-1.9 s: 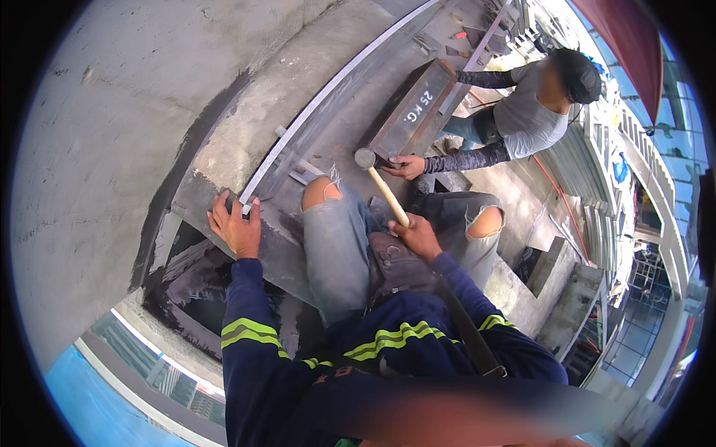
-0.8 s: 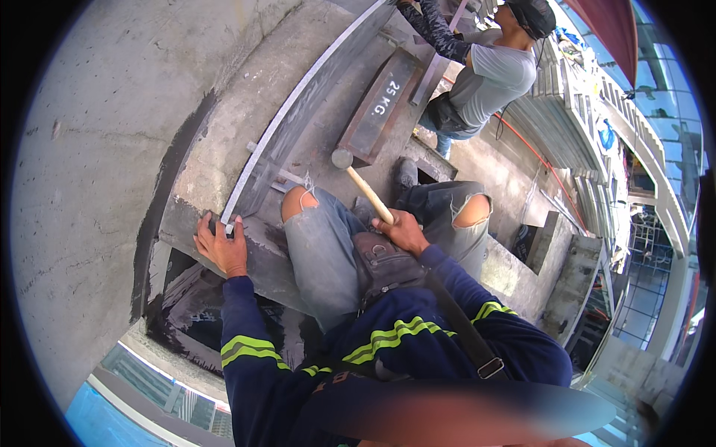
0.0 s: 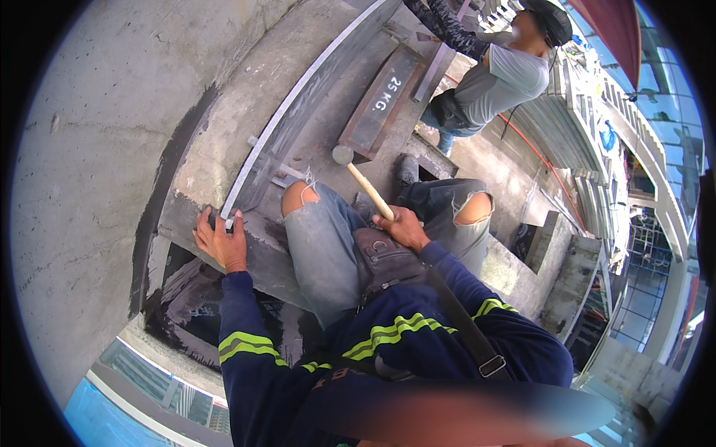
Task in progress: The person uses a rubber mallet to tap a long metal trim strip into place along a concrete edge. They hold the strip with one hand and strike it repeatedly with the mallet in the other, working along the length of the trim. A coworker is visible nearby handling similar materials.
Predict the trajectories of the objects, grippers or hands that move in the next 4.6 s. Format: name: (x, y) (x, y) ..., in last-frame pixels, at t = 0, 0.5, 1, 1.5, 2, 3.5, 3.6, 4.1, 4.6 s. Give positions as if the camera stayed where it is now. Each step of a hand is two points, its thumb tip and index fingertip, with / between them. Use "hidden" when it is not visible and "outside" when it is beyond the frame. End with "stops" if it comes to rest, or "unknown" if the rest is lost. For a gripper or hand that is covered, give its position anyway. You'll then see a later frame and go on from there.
rubber mallet with wooden handle: (359, 178) (359, 178) (358, 178) (357, 178) (358, 180) (363, 161) (363, 163) (361, 161) (380, 186)
right hand: (375, 219)/(381, 218) (374, 219)/(382, 218) (374, 219)/(380, 220) (373, 220)/(380, 219) (374, 221)/(382, 222) (364, 186)/(372, 193) (364, 186)/(371, 193) (363, 185)/(370, 192) (380, 206)/(390, 210)

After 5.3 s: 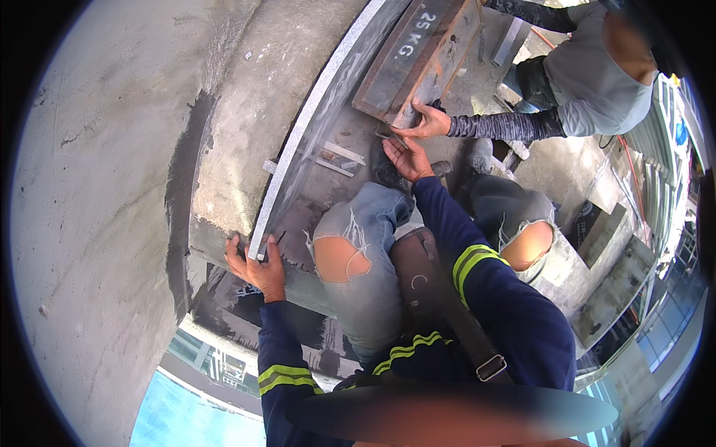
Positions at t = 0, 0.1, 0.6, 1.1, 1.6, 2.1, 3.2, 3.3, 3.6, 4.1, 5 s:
rubber mallet with wooden handle: (443, 179) (443, 179) (443, 179) (443, 179) (442, 186) (445, 195) stops
left hand: (270, 238)/(254, 241) (269, 239)/(252, 241) (265, 242)/(251, 243) (268, 242)/(251, 243) (269, 229)/(253, 229) (270, 222)/(257, 227) (270, 224)/(252, 225) (270, 223)/(252, 224) (268, 221)/(252, 221) (269, 220)/(252, 220) (275, 219)/(258, 222)
right hand: (403, 136)/(394, 133) (391, 141)/(386, 135) (382, 134)/(380, 133) (375, 130)/(373, 131) (428, 181)/(430, 181) (499, 203)/(499, 183) (492, 183)/(494, 168) (492, 182)/(494, 167) (495, 181)/(497, 168) (495, 181)/(498, 167) (486, 191)/(488, 178)

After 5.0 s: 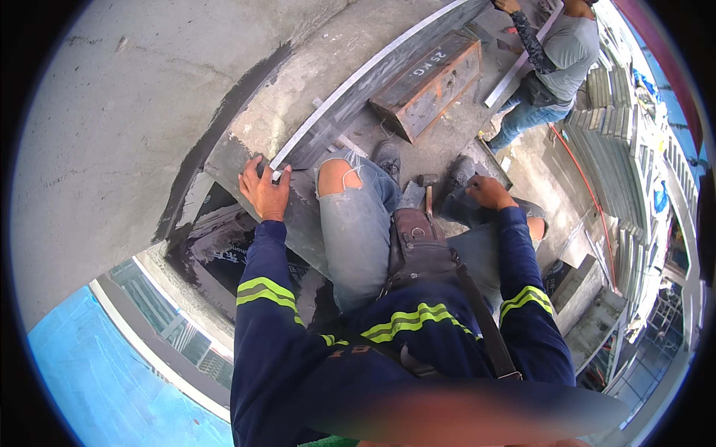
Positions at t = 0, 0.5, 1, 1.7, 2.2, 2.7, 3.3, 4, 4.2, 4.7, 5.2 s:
rubber mallet with wooden handle: (428, 196) (430, 196) (427, 200) (427, 197) (431, 111) (339, 101) (344, 88) (435, 204) (437, 201) (431, 196) (430, 195)
left hand: (288, 169)/(273, 169) (287, 172)/(273, 168) (281, 180)/(267, 174) (279, 183)/(266, 177) (292, 174)/(283, 168) (297, 176)/(287, 168) (297, 177)/(288, 167) (288, 171)/(274, 169) stops
right hand: (466, 191)/(468, 184) (423, 206)/(425, 196) (414, 216)/(418, 209) (419, 206)/(423, 203) (431, 130)/(429, 129) (351, 114)/(360, 118) (360, 106)/(373, 105) (440, 223)/(443, 222) (441, 217)/(443, 221) (435, 211)/(440, 212) (433, 211)/(439, 212)

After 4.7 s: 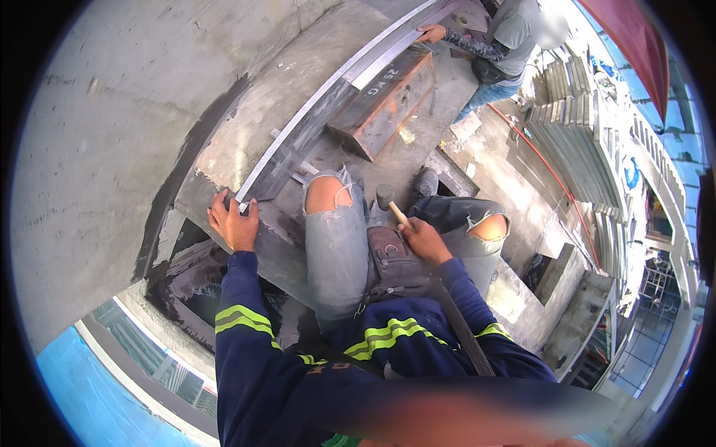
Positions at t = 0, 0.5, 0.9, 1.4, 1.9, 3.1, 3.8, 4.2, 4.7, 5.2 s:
rubber mallet with wooden handle: (396, 211) (395, 211) (395, 211) (396, 210) (393, 211) (309, 111) (270, 137) stops
left hand: (252, 202)/(239, 200) (253, 202)/(240, 200) (254, 203)/(240, 199) (253, 204)/(239, 199) (250, 204)/(237, 202) (258, 201)/(246, 199) (261, 202)/(252, 196) stops
right hand: (401, 226)/(407, 226) (400, 226)/(406, 226) (400, 224)/(408, 225) (401, 223)/(408, 224) (397, 226)/(404, 226) (325, 130)/(329, 122) (272, 129)/(282, 124) (277, 131)/(277, 122) (277, 134)/(281, 126) (279, 135)/(283, 127)

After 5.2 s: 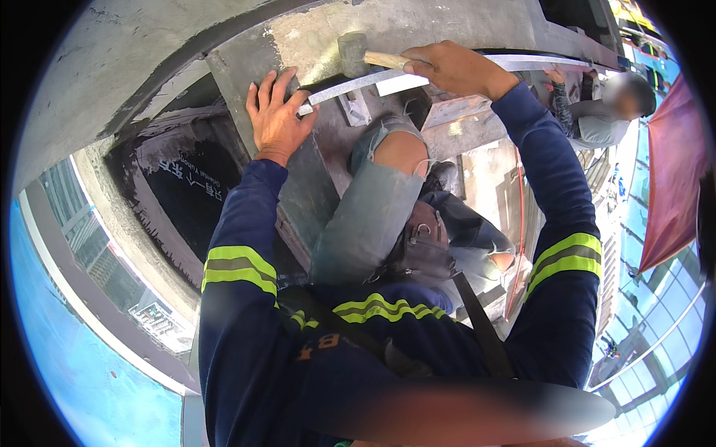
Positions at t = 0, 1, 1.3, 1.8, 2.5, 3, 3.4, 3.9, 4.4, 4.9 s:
rubber mallet with wooden handle: (384, 59) (439, 51) (475, 139) (428, 202) (416, 200) (413, 200) (413, 200) (415, 202) (413, 203) (410, 208)
left hand: (313, 108)/(308, 97) (313, 108)/(307, 97) (313, 108)/(304, 95) (301, 101)/(283, 88) (298, 97)/(285, 83) (297, 99)/(286, 83) (291, 99)/(282, 80) (292, 98)/(281, 80) (290, 99)/(280, 82) (298, 104)/(287, 95)
right hand: (406, 66)/(405, 58) (453, 83)/(461, 68) (470, 171)/(472, 169) (421, 229)/(426, 214) (417, 222)/(420, 206) (413, 220)/(415, 206) (414, 220)/(414, 206) (414, 224)/(415, 209) (414, 224)/(414, 209) (411, 223)/(408, 215)

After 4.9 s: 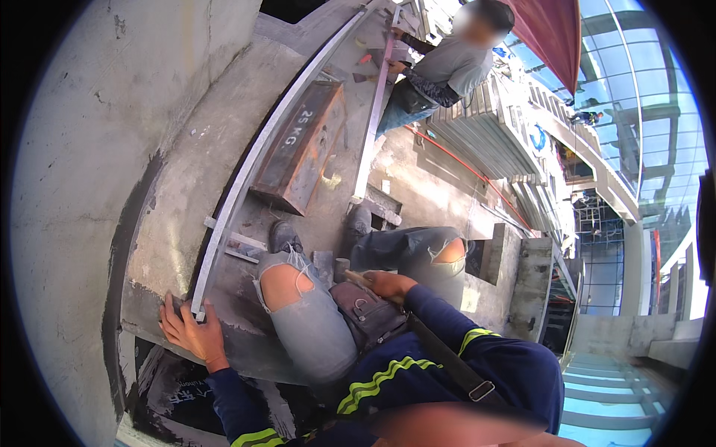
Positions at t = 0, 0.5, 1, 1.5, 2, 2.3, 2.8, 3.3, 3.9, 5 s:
rubber mallet with wooden handle: (355, 276) (346, 284) (338, 274) (338, 274) (338, 273) (338, 273) (338, 273) (332, 271) (329, 262) (342, 282)
left hand: (201, 302)/(188, 304) (208, 307)/(197, 311) (208, 308)/(196, 311) (209, 308)/(198, 312) (209, 308)/(198, 312) (208, 307)/(198, 313) (208, 309)/(197, 311) (197, 299)/(179, 302) (188, 292)/(165, 286) (207, 313)/(195, 314)
right hand: (366, 286)/(360, 281) (356, 296)/(352, 288) (357, 289)/(355, 278) (357, 288)/(353, 275) (356, 288)/(353, 277) (355, 288)/(353, 276) (352, 286)/(349, 274) (339, 280)/(327, 271) (337, 279)/(336, 274) (353, 290)/(355, 288)

